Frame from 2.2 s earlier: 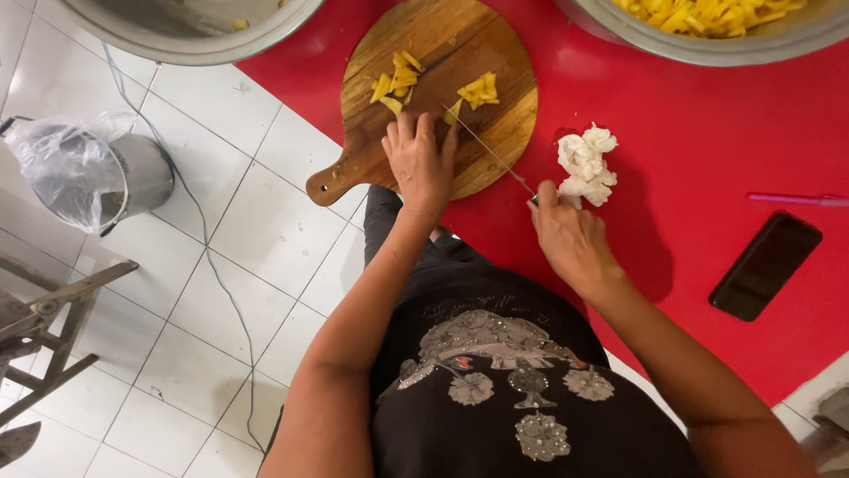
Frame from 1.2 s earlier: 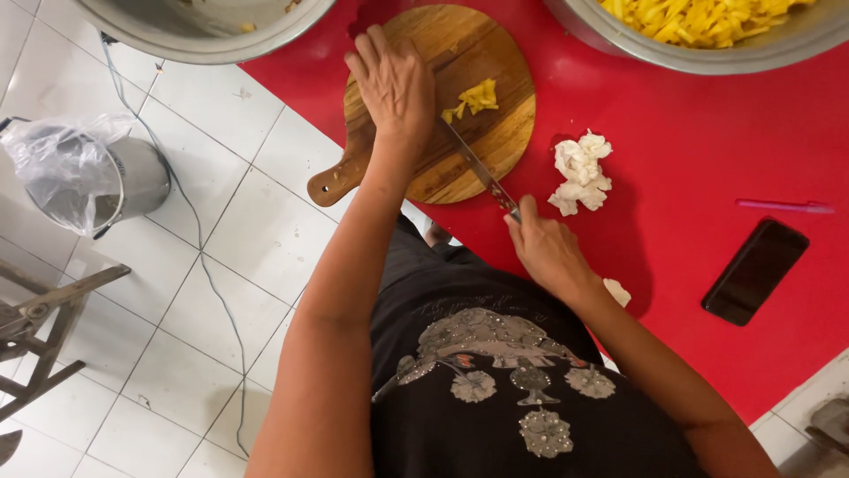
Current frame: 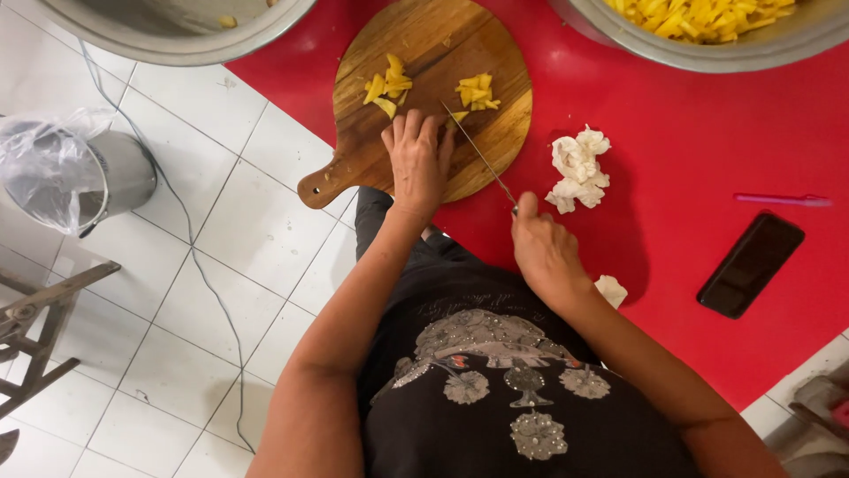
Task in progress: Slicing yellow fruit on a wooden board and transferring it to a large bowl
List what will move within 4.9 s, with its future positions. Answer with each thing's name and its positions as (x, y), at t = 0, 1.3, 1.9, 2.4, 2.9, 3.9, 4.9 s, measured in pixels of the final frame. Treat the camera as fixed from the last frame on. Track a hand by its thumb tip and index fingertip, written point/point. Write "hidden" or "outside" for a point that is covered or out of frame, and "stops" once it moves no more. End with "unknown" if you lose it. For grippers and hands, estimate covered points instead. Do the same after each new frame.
yellow fruit slice: hidden hidden (415, 127) (422, 132) (446, 122) (443, 120) hidden
left hand: (453, 129)/(442, 126) (385, 102)/(366, 98) (405, 142)/(405, 135) (417, 141)/(413, 141) (443, 128)/(434, 134) (434, 120)/(420, 128) (410, 90)/(409, 81)

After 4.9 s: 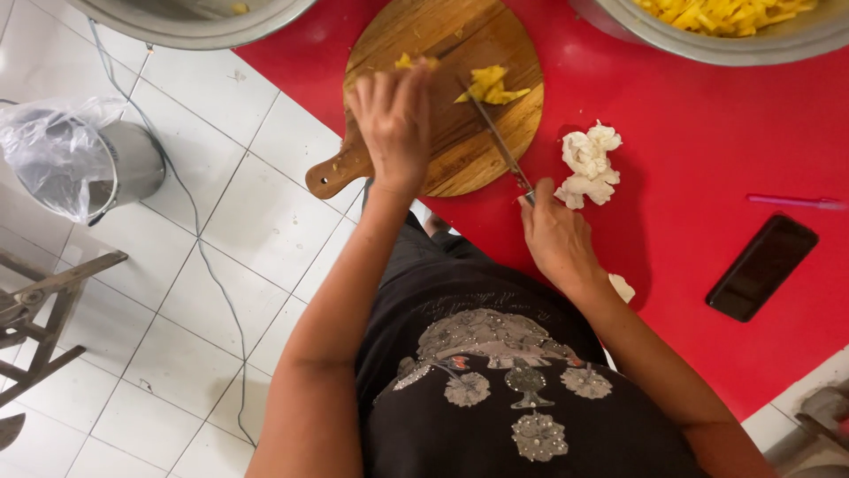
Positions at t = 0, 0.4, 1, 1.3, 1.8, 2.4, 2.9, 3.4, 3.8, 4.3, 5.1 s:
kitchen knife: (501, 147) (493, 156) (485, 159) (478, 152) (472, 179) (507, 153) (488, 170) (481, 154) (485, 171) (488, 162) (475, 171)
yellow fruit slice: (430, 64) (450, 117) (453, 112) (453, 111) (450, 111) hidden hidden hidden hidden hidden hidden
yellow fruit slice: hidden hidden hidden hidden hidden (459, 122) (452, 115) (442, 117) (441, 117) hidden hidden
yellow fruit slice: hidden hidden hidden hidden hidden (419, 88) (419, 88) (419, 88) (425, 82) (451, 121) (445, 121)
left hand: (422, 76)/(421, 66) (442, 128)/(437, 122) (445, 123)/(439, 128) (443, 122)/(437, 131) (408, 77)/(400, 57) (445, 125)/(437, 126) (444, 126)/(435, 132) (443, 120)/(436, 116) (424, 90)/(417, 87) (445, 124)/(433, 140) (412, 75)/(387, 82)
right hand: (519, 204)/(538, 203) (519, 209)/(534, 210) (512, 210)/(527, 212) (509, 205)/(518, 209) (504, 228)/(518, 229) (523, 210)/(538, 207) (512, 220)/(526, 219) (507, 211)/(520, 206) (517, 222)/(530, 218) (514, 216)/(528, 215) (508, 224)/(524, 223)

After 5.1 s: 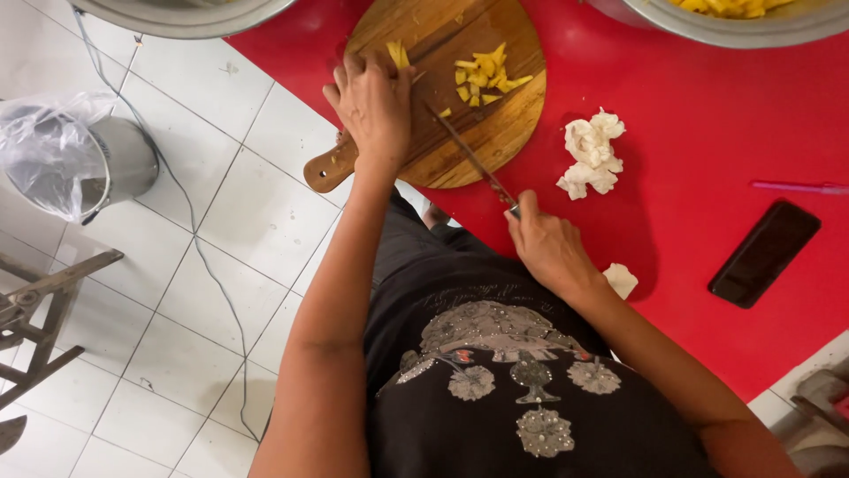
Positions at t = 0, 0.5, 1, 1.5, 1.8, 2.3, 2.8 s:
kitchen knife: (476, 163) (503, 140) (487, 157) (474, 151) (499, 170) (502, 149) (472, 148)
yellow fruit slice: hidden (422, 73) (448, 119) (450, 117) (443, 110) hidden hidden
yellow fruit slice: (402, 56) (402, 56) (402, 56) (402, 56) (402, 56) (419, 80) (435, 103)
left hand: (410, 66)/(385, 74) (413, 95)/(407, 98) (447, 127)/(438, 122) (448, 128)/(441, 139) (439, 114)/(431, 119) (421, 71)/(420, 67) (430, 111)/(423, 109)
right hand: (511, 216)/(526, 215) (526, 198)/(542, 196) (519, 212)/(534, 209) (513, 208)/(523, 207) (528, 222)/(543, 224) (523, 208)/(540, 208) (503, 205)/(517, 204)

